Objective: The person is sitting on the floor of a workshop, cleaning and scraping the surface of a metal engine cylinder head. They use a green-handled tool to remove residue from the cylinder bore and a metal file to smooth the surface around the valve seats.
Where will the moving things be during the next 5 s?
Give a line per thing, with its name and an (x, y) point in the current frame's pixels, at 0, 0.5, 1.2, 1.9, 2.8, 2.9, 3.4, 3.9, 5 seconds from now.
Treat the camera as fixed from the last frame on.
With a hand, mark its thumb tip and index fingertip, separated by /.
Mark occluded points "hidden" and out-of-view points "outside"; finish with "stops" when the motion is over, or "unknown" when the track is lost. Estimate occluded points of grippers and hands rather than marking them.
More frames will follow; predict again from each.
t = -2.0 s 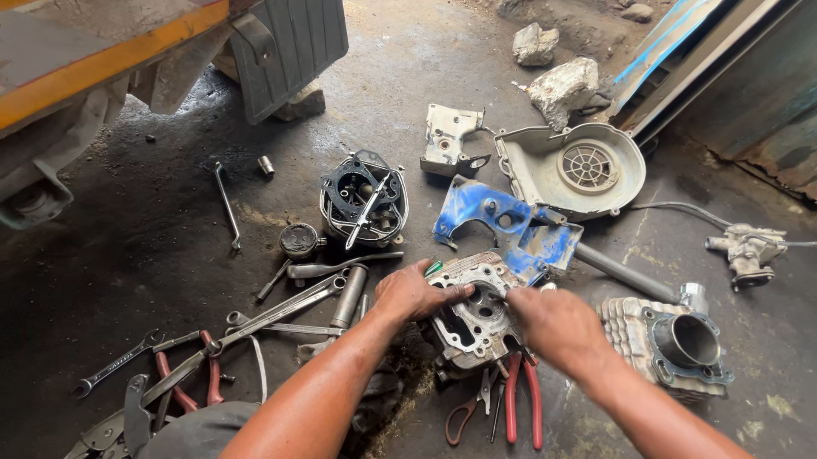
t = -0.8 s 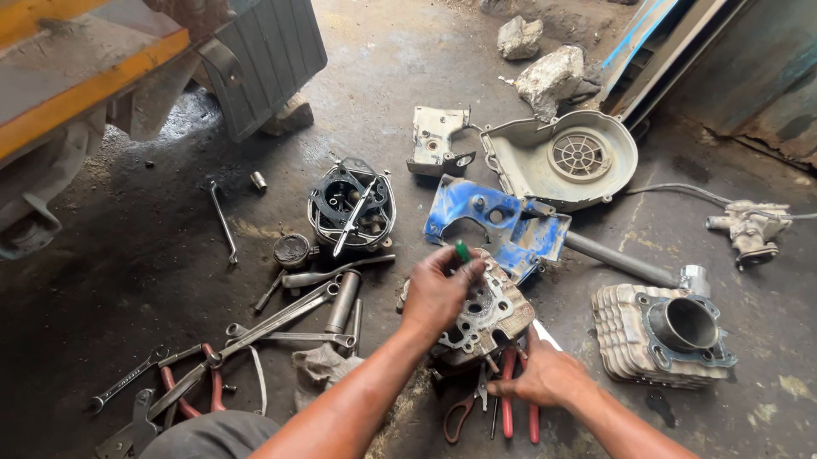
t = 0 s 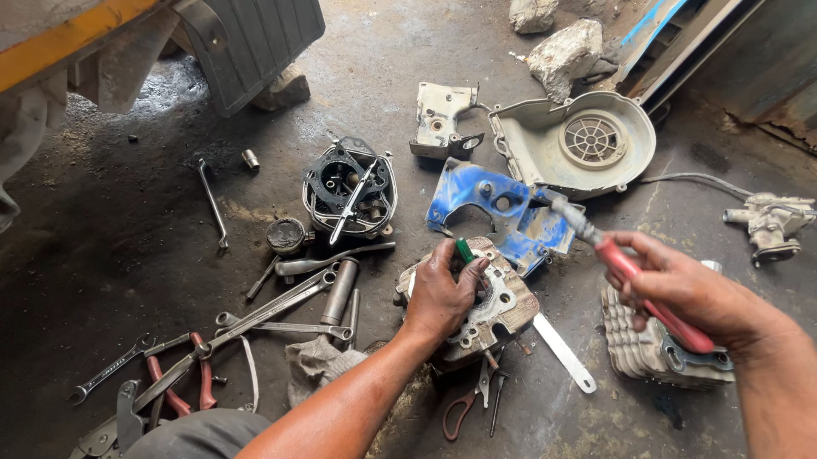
green-handled screwdriver: (465, 252) (480, 260) (496, 264) (494, 270) (488, 274) (480, 266) (469, 248) (430, 234) (430, 233)
red-handled combination pliers: (619, 261) (576, 234) (532, 267) (527, 273) (511, 283) (536, 273) (555, 243) (539, 263) (529, 262)
left hand: (485, 261)/(472, 261) (498, 269)/(483, 252) (504, 275)/(495, 270) (501, 280)/(492, 278) (491, 278)/(489, 268) (493, 272)/(479, 262) (487, 252)/(475, 256) (430, 242)/(426, 244) (432, 238)/(429, 242)
right hand: (620, 287)/(599, 251) (578, 282)/(574, 198) (551, 315)/(534, 241) (540, 314)/(512, 245) (530, 327)/(501, 254) (536, 296)/(520, 235) (566, 287)/(579, 216) (553, 272)/(517, 236) (557, 271)/(510, 233)

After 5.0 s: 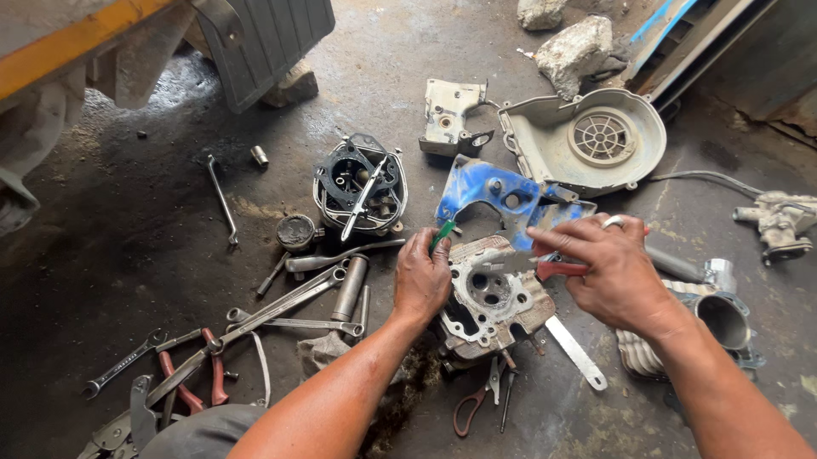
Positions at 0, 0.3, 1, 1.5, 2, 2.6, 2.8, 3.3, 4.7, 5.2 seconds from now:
green-handled screwdriver: (443, 233) (443, 228) (444, 235) (445, 234) (487, 245) (492, 262) (492, 261) (496, 264) (481, 250) (506, 270)
red-handled combination pliers: (546, 264) (551, 261) (553, 288) (551, 297) (667, 228) (596, 234) (586, 233) (548, 236) (675, 264) (556, 273)
left hand: (445, 238)/(441, 242) (444, 237)/(439, 240) (446, 241)/(440, 247) (445, 241)/(440, 247) (506, 257)/(501, 252) (501, 273)/(496, 266) (501, 274)/(498, 264) (504, 276)/(501, 271) (493, 261)/(484, 246) (507, 285)/(508, 253)
right hand: (572, 273)/(526, 234) (574, 279)/(541, 231) (591, 304)/(539, 262) (556, 313)/(538, 272) (662, 269)/(672, 199) (606, 267)/(601, 199) (600, 268)/(595, 200) (559, 268)/(545, 205) (672, 298)/(670, 223) (567, 312)/(555, 250)

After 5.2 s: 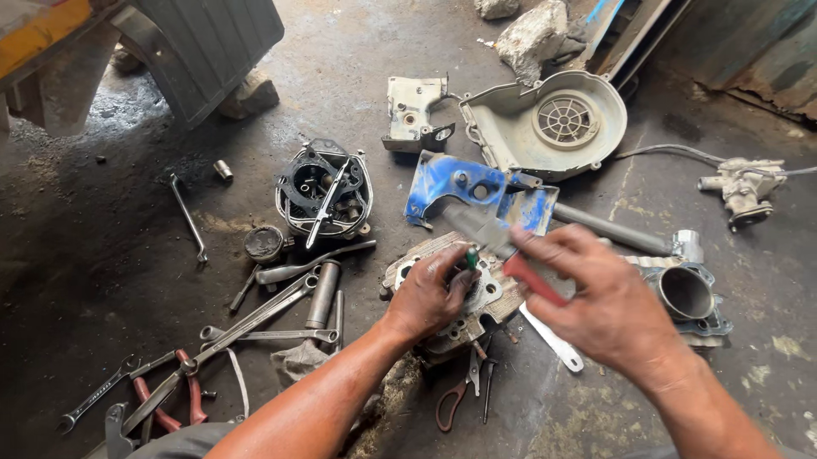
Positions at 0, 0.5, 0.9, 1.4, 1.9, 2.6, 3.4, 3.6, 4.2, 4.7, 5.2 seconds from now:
green-handled screwdriver: (471, 260) (413, 221) (424, 223) (445, 223) (416, 231) (436, 235) (412, 224) (420, 228) (444, 240) (408, 219) (413, 225)
red-handled combination pliers: (513, 259) (545, 255) (487, 435) (485, 403) (496, 382) (584, 261) (579, 221) (571, 228) (514, 203) (515, 206) (522, 206)
left hand: (474, 275)/(472, 243) (426, 224)/(427, 217) (436, 236)/(438, 228) (443, 240)/(445, 231) (423, 243)/(428, 231) (439, 252)/(449, 237) (420, 237)/(429, 227) (425, 242)/(434, 231) (442, 256)/(454, 245) (420, 231)/(429, 221) (421, 237)/(429, 227)
right hand: (526, 296)/(510, 235) (545, 299)/(538, 233) (486, 453)/(480, 435) (510, 326)/(517, 320) (443, 415)/(448, 408) (570, 242)/(560, 213) (586, 207)/(566, 198) (573, 220)/(572, 204) (518, 250)/(509, 164) (526, 252)/(506, 170) (527, 256)/(526, 171)

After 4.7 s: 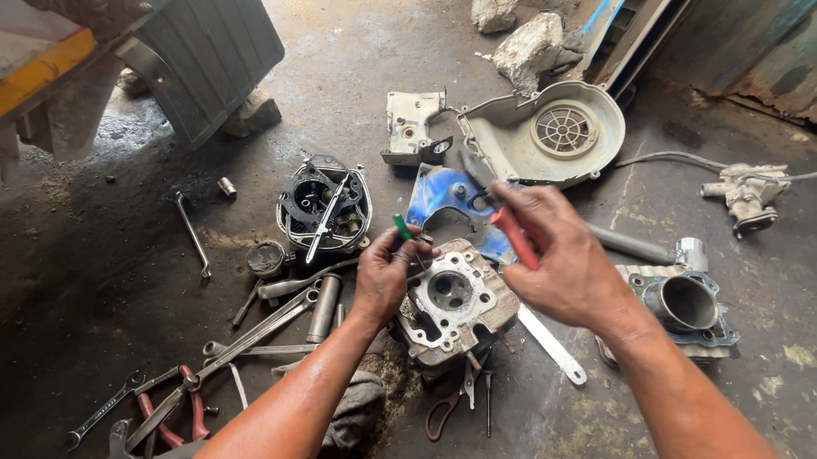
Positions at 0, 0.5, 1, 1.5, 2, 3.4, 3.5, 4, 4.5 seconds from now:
green-handled screwdriver: (405, 231) (409, 236) (426, 244) (421, 241) (433, 245) (450, 259) (435, 245) (447, 251) (457, 259)
red-handled combination pliers: (504, 217) (512, 216) (473, 221) (509, 209) (489, 217) (482, 276) (500, 253) (503, 244) (499, 251)
left hand: (416, 242)/(426, 232) (418, 248)/(425, 237) (428, 256)/(436, 248) (426, 253)/(433, 241) (433, 257)/(441, 248) (432, 269)/(451, 245) (430, 262)/(445, 244) (442, 262)/(454, 247) (439, 273)/(458, 243)
right hand: (518, 262)/(496, 181) (521, 265)/(517, 181) (488, 264)/(474, 183) (519, 252)/(504, 170) (505, 259)/(484, 181) (500, 320)/(466, 248) (512, 295)/(494, 212) (515, 284)/(495, 205) (512, 291)/(492, 217)

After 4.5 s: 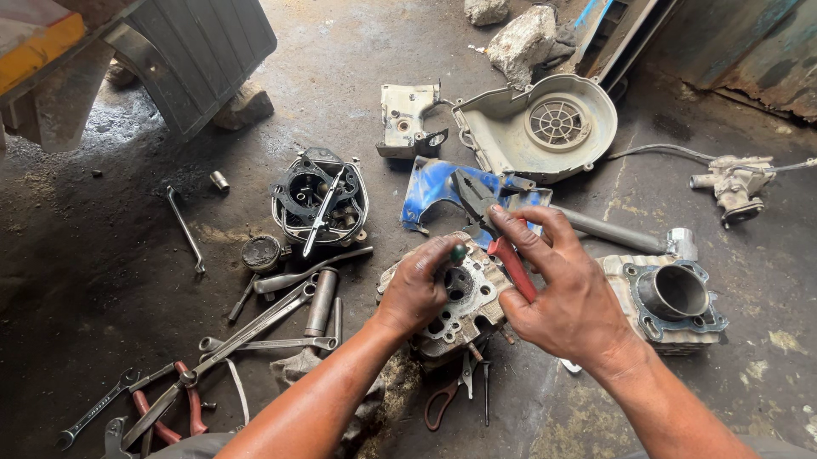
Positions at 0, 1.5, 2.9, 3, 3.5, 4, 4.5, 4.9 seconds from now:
green-handled screwdriver: (457, 254) (437, 244) (442, 230) (491, 275) (485, 402) (443, 402) (427, 396) (427, 396)
red-handled combination pliers: (503, 245) (509, 236) (479, 417) stops
steel open-ended spanner: (98, 407) (98, 407) (98, 407) (98, 407) (98, 407) (109, 400) (88, 406) (327, 305)
left hand: (439, 269)/(458, 238) (435, 258)/(444, 239) (446, 247)/(449, 236) (477, 281)/(490, 261) (386, 305)/(397, 279) (92, 420)/(87, 402) (120, 417)/(97, 436) (327, 304)/(335, 307)
right hand: (514, 285)/(496, 211) (516, 278)/(502, 197) (465, 345)/(469, 320) (462, 301)/(473, 261) (462, 378)/(463, 374) (481, 424)/(454, 388) (490, 416)/(464, 380) (490, 300)/(479, 252)

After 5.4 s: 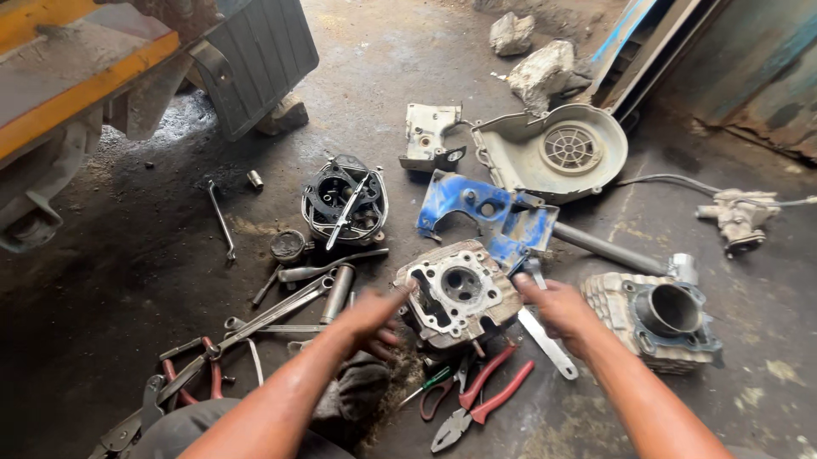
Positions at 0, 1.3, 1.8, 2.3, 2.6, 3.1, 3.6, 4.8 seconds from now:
metal engine cylinder head: (460, 296) (427, 291) (410, 287) (410, 290) (415, 293) (418, 291) (416, 295) (429, 273)
flat silver metal file: (548, 343) (499, 306) (484, 268) (464, 294) (455, 296) (460, 303) (477, 257) (544, 341)
steel open-ended spanner: (535, 274) (476, 266) stops
left hand: (415, 284)/(392, 304) (429, 255)/(385, 221) (391, 259)/(388, 229) (390, 265)/(396, 231) (399, 267)/(403, 229) (397, 268)/(409, 231) (402, 268)/(406, 231) (400, 268)/(398, 219)
right hand: (521, 281)/(521, 299) (509, 313)/(496, 303) (500, 279)/(501, 271) (479, 298)/(471, 287) (480, 308)/(476, 298) (487, 329)/(473, 307) (502, 288)/(487, 262) (540, 285)/(531, 266)

